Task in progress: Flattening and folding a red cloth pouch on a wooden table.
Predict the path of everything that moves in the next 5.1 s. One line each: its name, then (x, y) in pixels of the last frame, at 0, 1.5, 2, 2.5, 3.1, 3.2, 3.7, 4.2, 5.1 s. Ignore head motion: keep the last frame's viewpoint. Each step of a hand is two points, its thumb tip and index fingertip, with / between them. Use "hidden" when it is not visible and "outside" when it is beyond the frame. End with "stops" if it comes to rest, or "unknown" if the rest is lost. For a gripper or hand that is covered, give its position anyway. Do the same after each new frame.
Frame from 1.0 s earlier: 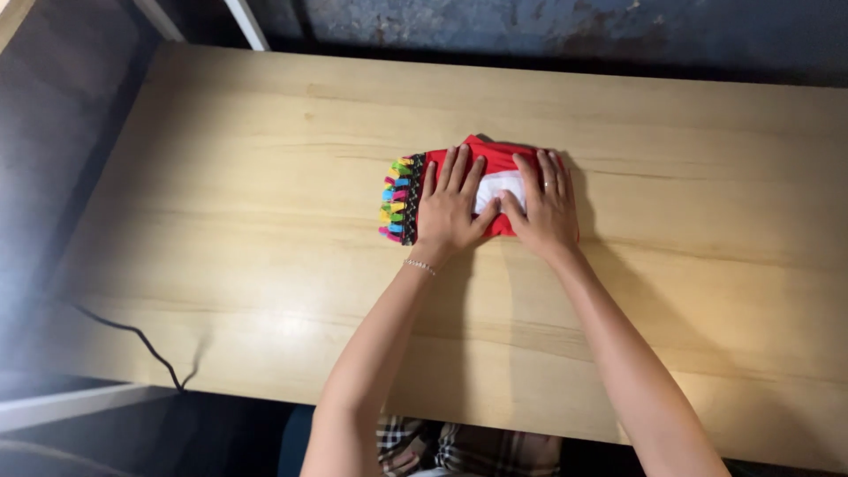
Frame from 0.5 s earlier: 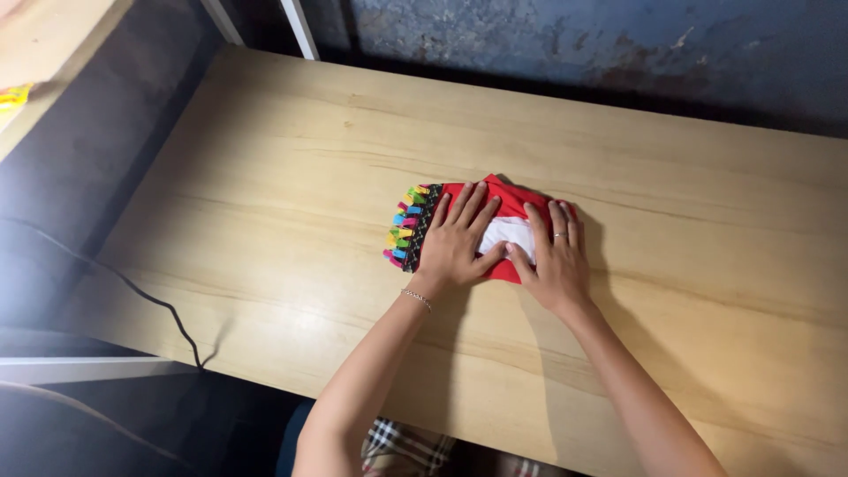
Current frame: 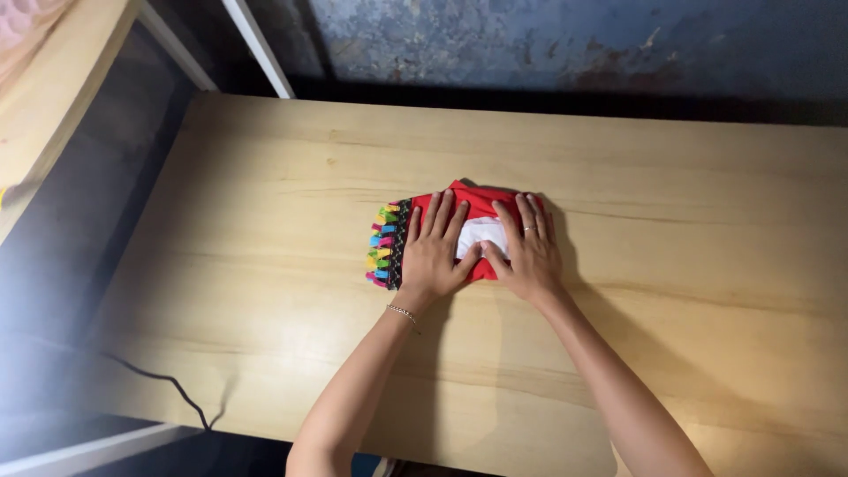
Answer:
red cloth pouch with colorful clips: (461, 236) (511, 241) (539, 228) (556, 259) (596, 248) (592, 274) (627, 245) (618, 252) (561, 226)
left hand: (480, 244)/(462, 200) (528, 253)/(519, 203) (557, 240)/(549, 191) (571, 276)/(570, 224) (613, 266)/(615, 215) (609, 294)/(613, 241) (645, 264)/(645, 211) (637, 270)/(635, 217) (577, 241)/(571, 189)
right hand: (486, 245)/(502, 203) (534, 253)/(552, 216) (564, 239)/(585, 205) (578, 277)/(604, 241) (622, 266)/(652, 233) (616, 296)/(648, 263) (652, 264)/(685, 233) (645, 269)/(679, 237) (586, 241)/(612, 205)

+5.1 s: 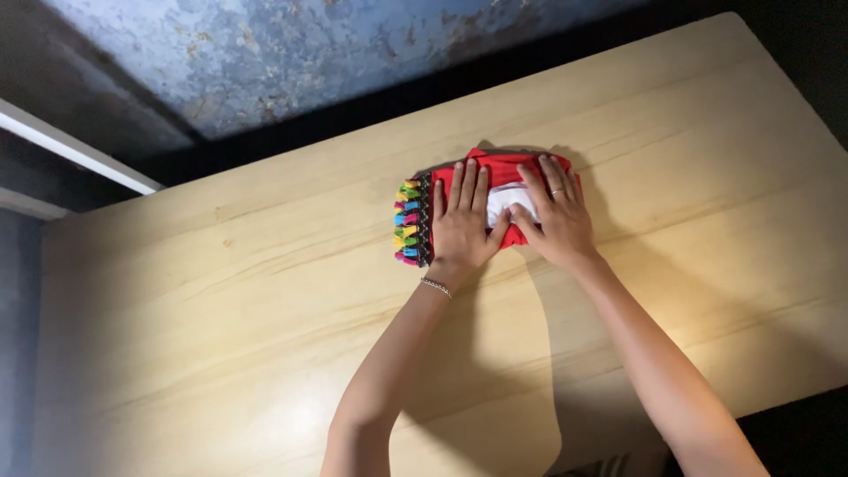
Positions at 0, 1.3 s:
red cloth pouch with colorful clips: (486, 204) (426, 262)
left hand: (506, 212)/(480, 165) (451, 267)/(416, 223)
right hand: (514, 209)/(523, 166) (460, 260)/(465, 207)

